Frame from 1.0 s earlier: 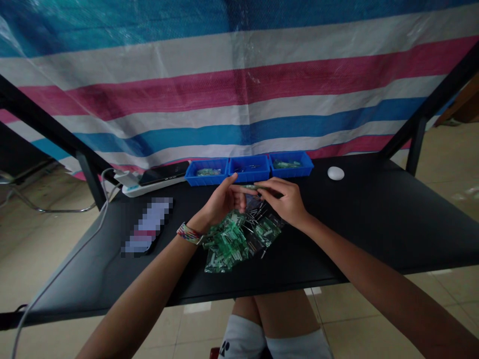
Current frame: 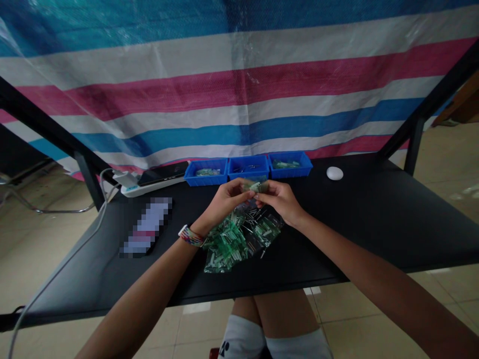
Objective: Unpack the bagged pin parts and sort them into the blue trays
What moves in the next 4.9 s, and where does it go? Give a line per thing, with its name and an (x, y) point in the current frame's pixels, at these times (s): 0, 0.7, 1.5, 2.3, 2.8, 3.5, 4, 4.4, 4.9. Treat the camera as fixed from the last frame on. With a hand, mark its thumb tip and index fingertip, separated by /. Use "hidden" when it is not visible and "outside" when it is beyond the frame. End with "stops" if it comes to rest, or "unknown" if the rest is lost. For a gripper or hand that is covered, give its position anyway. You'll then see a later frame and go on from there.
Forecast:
small bag of green pins: (256, 186) (252, 184) (254, 187) (287, 163) stops
small clear bag of thin metal pins: hidden hidden hidden (288, 216) (288, 216) (280, 212) (256, 193) stops
left hand: (257, 194)/(254, 192) (253, 193)/(249, 194) (256, 196)/(253, 196) (249, 194)/(256, 192) (251, 198)/(259, 200) (252, 199)/(258, 202) (255, 196)/(251, 200) stops
right hand: (251, 196)/(258, 195) (251, 198)/(260, 197) (256, 192)/(260, 187) (294, 164)/(291, 161) (289, 171)/(288, 168) (278, 206)/(280, 205) (262, 188)/(265, 185) (251, 205)/(258, 200) (249, 205)/(257, 205)

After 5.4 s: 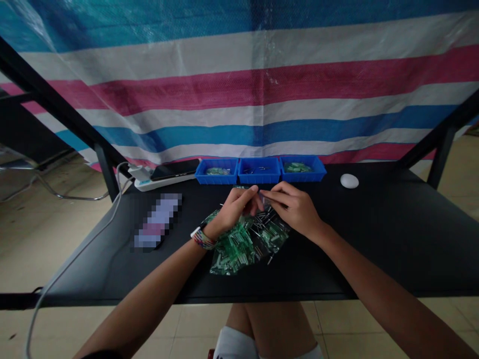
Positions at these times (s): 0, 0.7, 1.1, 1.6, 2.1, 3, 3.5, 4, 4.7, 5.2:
small clear bag of thin metal pins: (262, 197) (266, 196) (266, 191) (265, 194) (263, 193) (269, 167) (226, 166) hidden hidden (218, 170)
small bag of pale green and white pins: (218, 171) (218, 171) (218, 171) (218, 171) (218, 171) (218, 171) (218, 171) (216, 169) (214, 167) (238, 171)
left hand: (258, 186)/(260, 211) (268, 196)/(260, 201) (269, 197)/(260, 203) (268, 198)/(261, 202) (265, 197)/(259, 203) (250, 187)/(252, 194) (253, 204)/(251, 209) (252, 204)/(249, 207) (254, 203)/(250, 210) (254, 189)/(252, 201)
right hand: (268, 198)/(259, 195) (273, 190)/(269, 190) (265, 198)/(272, 201) (260, 203)/(270, 205) (262, 199)/(265, 199) (271, 168)/(275, 168) (233, 161)/(228, 161) (207, 169)/(209, 168) (211, 160)/(210, 161) (240, 162)/(247, 163)

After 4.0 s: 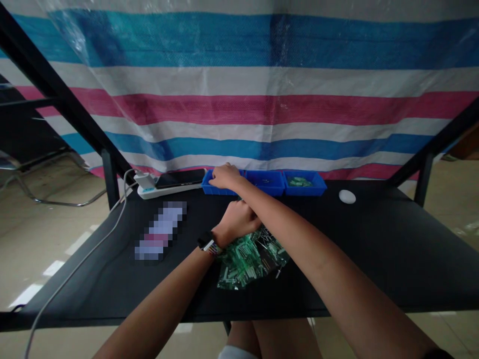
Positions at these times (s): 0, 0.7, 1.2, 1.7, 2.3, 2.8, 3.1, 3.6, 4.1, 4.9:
small bag of pale green and white pins: (222, 180) (220, 178) (248, 183) (273, 200) (278, 198) (276, 203) (277, 199) (281, 199) (274, 200) (315, 172)
left hand: (259, 216)/(255, 218) (261, 215)/(257, 221) (263, 201)/(260, 212) (275, 204)/(266, 211) (278, 211)/(271, 215) (275, 212)/(270, 219) (274, 208)/(265, 220) (261, 190)/(263, 221) (274, 204)/(267, 211) (264, 210)/(266, 212)
right hand: (214, 180)/(215, 179) (219, 171)/(217, 172) (251, 175)/(257, 176) (280, 202)/(280, 197) (277, 208)/(279, 205) (274, 211)/(276, 211) (276, 207)/(276, 210) (283, 203)/(278, 200) (286, 202)/(284, 182) (330, 175)/(323, 162)

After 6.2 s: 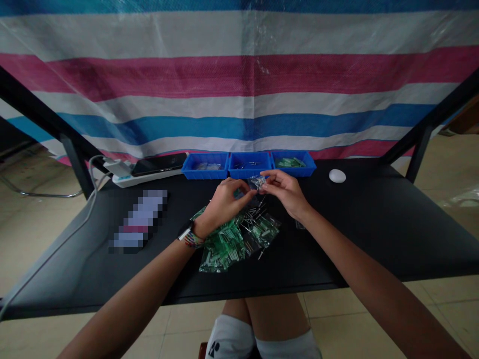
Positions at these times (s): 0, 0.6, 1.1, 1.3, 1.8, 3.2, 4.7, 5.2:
small clear bag of silver pins: (258, 182) (254, 186) (257, 187) (257, 187) (249, 188) (250, 187) (214, 163) (214, 163)
left hand: (255, 192)/(251, 197) (256, 193)/(252, 196) (256, 192)/(251, 196) (257, 194)/(250, 199) (240, 174)/(250, 204) (246, 178)/(249, 198) (213, 165)/(200, 154) (234, 193)/(230, 188)
right hand: (261, 188)/(261, 176) (257, 190)/(259, 185) (256, 190)/(261, 193) (257, 192)/(263, 195) (261, 191)/(255, 192) (263, 189)/(256, 191) (258, 195)/(256, 192) (256, 199)/(253, 199)

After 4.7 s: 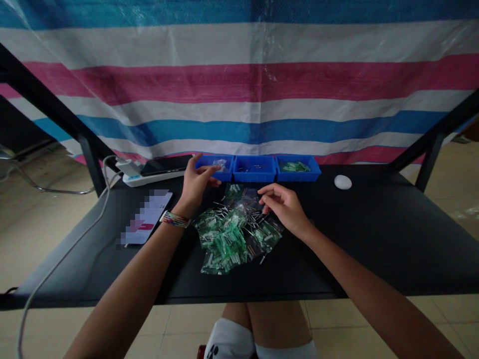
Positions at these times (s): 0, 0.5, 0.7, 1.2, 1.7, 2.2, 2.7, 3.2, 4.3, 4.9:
small bag of green pins: (234, 193) (234, 193) (234, 192) (238, 190) (253, 193) (257, 190) (258, 187) (255, 189) (308, 156) (291, 166)
left hand: (218, 167)/(207, 157) (238, 196)/(234, 191) (239, 200)/(238, 188) (234, 186)/(233, 188) (247, 182)/(242, 187) (258, 197)/(251, 195) (258, 195)/(245, 200) (248, 182)/(246, 208) (254, 190)/(254, 190) (253, 192)/(254, 194)
right hand: (262, 199)/(259, 195) (260, 202)/(256, 202) (260, 203)/(256, 203) (261, 199)/(258, 193) (259, 196)/(259, 193) (264, 191)/(264, 191) (258, 195)/(262, 195) (270, 192)/(257, 189) (312, 161)/(311, 149) (289, 172)/(293, 159)

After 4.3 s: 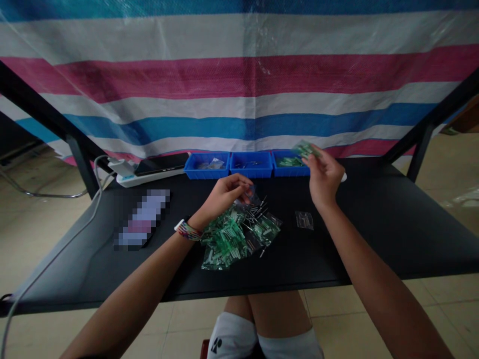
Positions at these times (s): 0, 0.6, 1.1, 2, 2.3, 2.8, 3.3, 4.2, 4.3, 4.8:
small bag of green pins: (303, 151) (287, 161) stops
small clear bag of silver pins: (248, 196) (248, 196) (248, 196) (255, 190) (256, 183) (258, 186) (254, 187) stops
left hand: (251, 186)/(251, 186) (250, 188)/(251, 189) (246, 199)/(253, 190) (252, 194)/(254, 190) (251, 187)/(250, 183) (255, 195)/(253, 189) (256, 196)/(250, 193) (258, 193)/(253, 194) stops
right hand: (307, 155)/(306, 143) (285, 168)/(289, 155) (270, 184)/(260, 177) (260, 187)/(259, 196) (254, 194)/(256, 181) (256, 194)/(258, 183) (255, 196)/(258, 187) (256, 194)/(260, 196) (258, 193)/(264, 196) (253, 195)/(260, 195)

